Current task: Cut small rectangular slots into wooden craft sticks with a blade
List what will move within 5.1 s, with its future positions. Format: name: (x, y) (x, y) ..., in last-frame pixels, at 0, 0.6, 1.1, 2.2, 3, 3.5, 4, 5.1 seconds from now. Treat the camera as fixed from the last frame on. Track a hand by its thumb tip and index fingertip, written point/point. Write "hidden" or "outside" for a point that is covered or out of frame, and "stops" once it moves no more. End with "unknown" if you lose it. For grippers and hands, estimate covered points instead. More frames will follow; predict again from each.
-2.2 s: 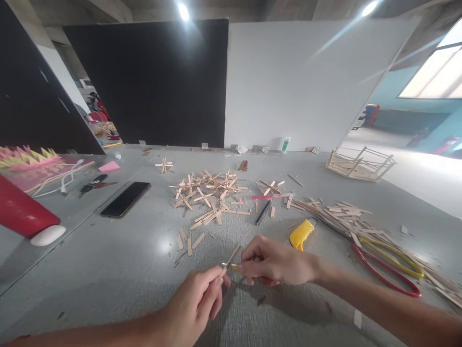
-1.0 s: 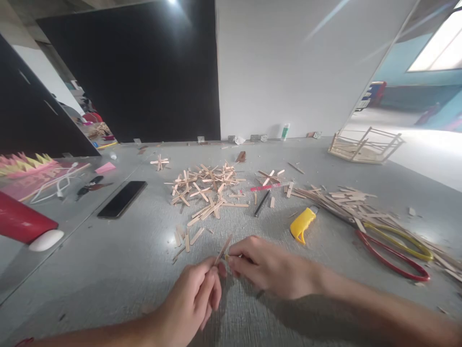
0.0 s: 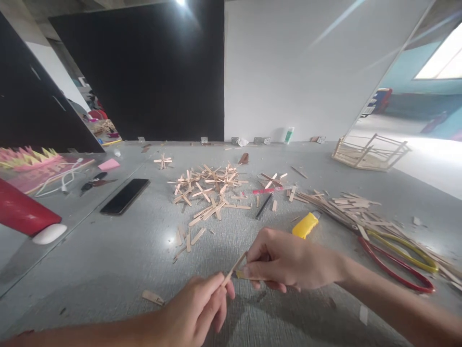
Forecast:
wooden craft stick: (230, 275) (212, 262) (236, 289) (226, 282) (221, 250) (216, 241) (221, 223) (216, 232)
slim metal craft knife: (244, 275) (229, 277) (233, 274) (238, 276) (236, 260) (229, 251) (236, 236) (229, 237)
left hand: (233, 290)/(228, 324) (215, 282)/(229, 300) (213, 284)/(222, 282) (224, 263)/(229, 268) (215, 257)/(225, 248) (208, 245)/(211, 231) (211, 240)/(212, 234) (214, 252)/(214, 237)
right hand: (251, 276)/(268, 295) (226, 291)/(219, 315) (236, 268)/(215, 277) (246, 283)/(246, 292) (266, 274)/(235, 255) (269, 278)/(239, 249) (253, 251)/(238, 231) (250, 258)/(234, 237)

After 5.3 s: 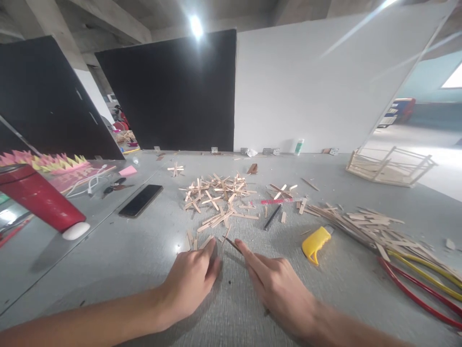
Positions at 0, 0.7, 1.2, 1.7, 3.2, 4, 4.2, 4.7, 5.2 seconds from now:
wooden craft stick: (224, 241) (225, 242) (226, 244) (227, 243) (229, 245) (230, 242) (230, 242) (231, 239) (233, 236)
left hand: (221, 261)/(223, 247) (218, 259)/(223, 246) (220, 260)/(222, 244) (219, 261)/(222, 243) (221, 266)/(234, 251) stops

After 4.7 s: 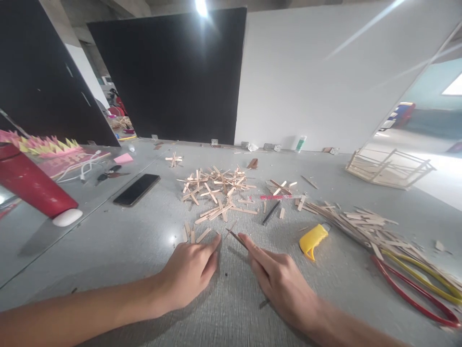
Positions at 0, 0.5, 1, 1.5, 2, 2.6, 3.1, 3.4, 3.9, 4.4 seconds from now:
wooden craft stick: (229, 231) (231, 229) (233, 230) (232, 234) (242, 229) (234, 236) (229, 241) (243, 234) (226, 240) (222, 248)
slim metal craft knife: (240, 241) (242, 238) (244, 243) (244, 247) (256, 245) (246, 243) (245, 247) (254, 244) (243, 249) (257, 264)
left hand: (218, 256)/(228, 242) (218, 255)/(229, 242) (217, 256)/(228, 243) (218, 256)/(227, 241) (217, 255)/(223, 235) (217, 255)/(224, 236) (216, 256)/(223, 233) (216, 255)/(222, 232) (214, 254)/(221, 232) (210, 247)/(214, 262)
right hand: (259, 261)/(245, 239) (260, 258)/(246, 238) (261, 260)/(248, 240) (263, 262)/(247, 240) (267, 258)/(251, 237) (264, 252)/(249, 242) (269, 259)/(251, 256) (268, 258)/(251, 254) (271, 270)/(255, 268) (265, 275)/(243, 248)

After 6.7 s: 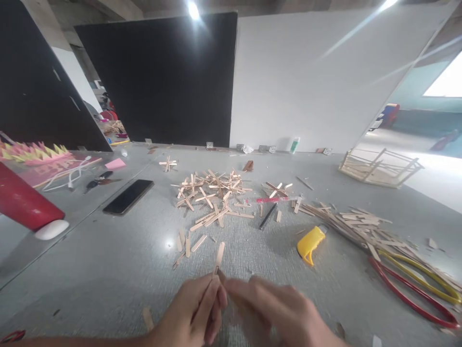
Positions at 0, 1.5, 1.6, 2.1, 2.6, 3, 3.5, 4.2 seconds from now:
wooden craft stick: (218, 268) (221, 268) (222, 266) (211, 257) (220, 256) (219, 271) (223, 268) (224, 277)
slim metal craft knife: (237, 296) (252, 314) (253, 313) (243, 309) (264, 315) (266, 322) (262, 289) (250, 260)
left hand: (229, 282)/(226, 318) (232, 278)/(231, 314) (233, 275)/(230, 313) (222, 262)/(221, 299) (229, 270)/(231, 300) (230, 285)/(239, 258) (231, 282)/(245, 256) (241, 296)/(248, 250)
right hand: (248, 310)/(226, 287) outside/(245, 341) outside/(247, 335) (241, 324)/(228, 314) (254, 309)/(239, 304) (265, 327)/(248, 326) (255, 276)/(250, 304) (243, 270)/(240, 284)

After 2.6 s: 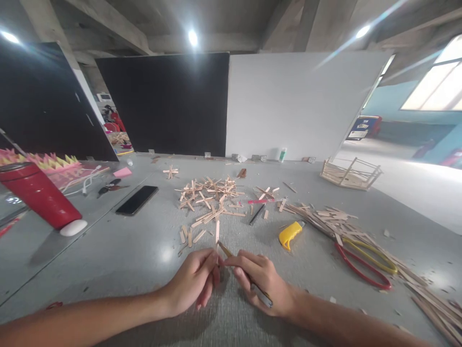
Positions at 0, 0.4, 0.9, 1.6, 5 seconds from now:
wooden craft stick: (217, 244) (216, 254) (219, 256) (220, 262) (209, 245)
slim metal craft knife: (248, 280) (250, 285) (248, 264) (240, 245) (240, 251)
left hand: (224, 253)/(226, 277) (225, 265)/(232, 245) (226, 267)/(237, 245) (233, 276)/(239, 240) (213, 247)/(214, 262)
right hand: (242, 276)/(231, 275) (248, 285)/(238, 292) (242, 253)/(240, 277) (234, 250)/(232, 264) (248, 245)/(236, 246)

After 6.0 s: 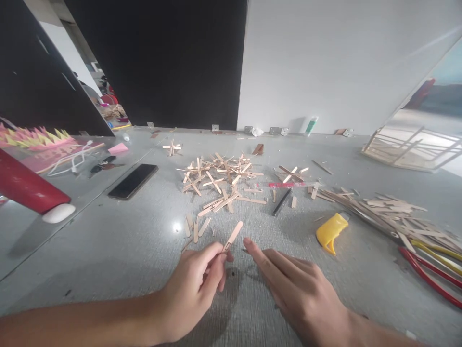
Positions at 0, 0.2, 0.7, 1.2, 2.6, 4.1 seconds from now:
slim metal craft knife: (249, 254) (250, 253) (249, 254) (249, 251) hidden (229, 242)
left hand: (231, 258)/(230, 284) (230, 255)/(226, 284) (228, 259)/(224, 283) (233, 266)/(224, 286) (239, 257)/(246, 249) (237, 252)/(239, 264)
right hand: (280, 274)/(255, 245) (282, 277)/(257, 244) (279, 276)/(254, 246) (295, 290)/(257, 270) unknown

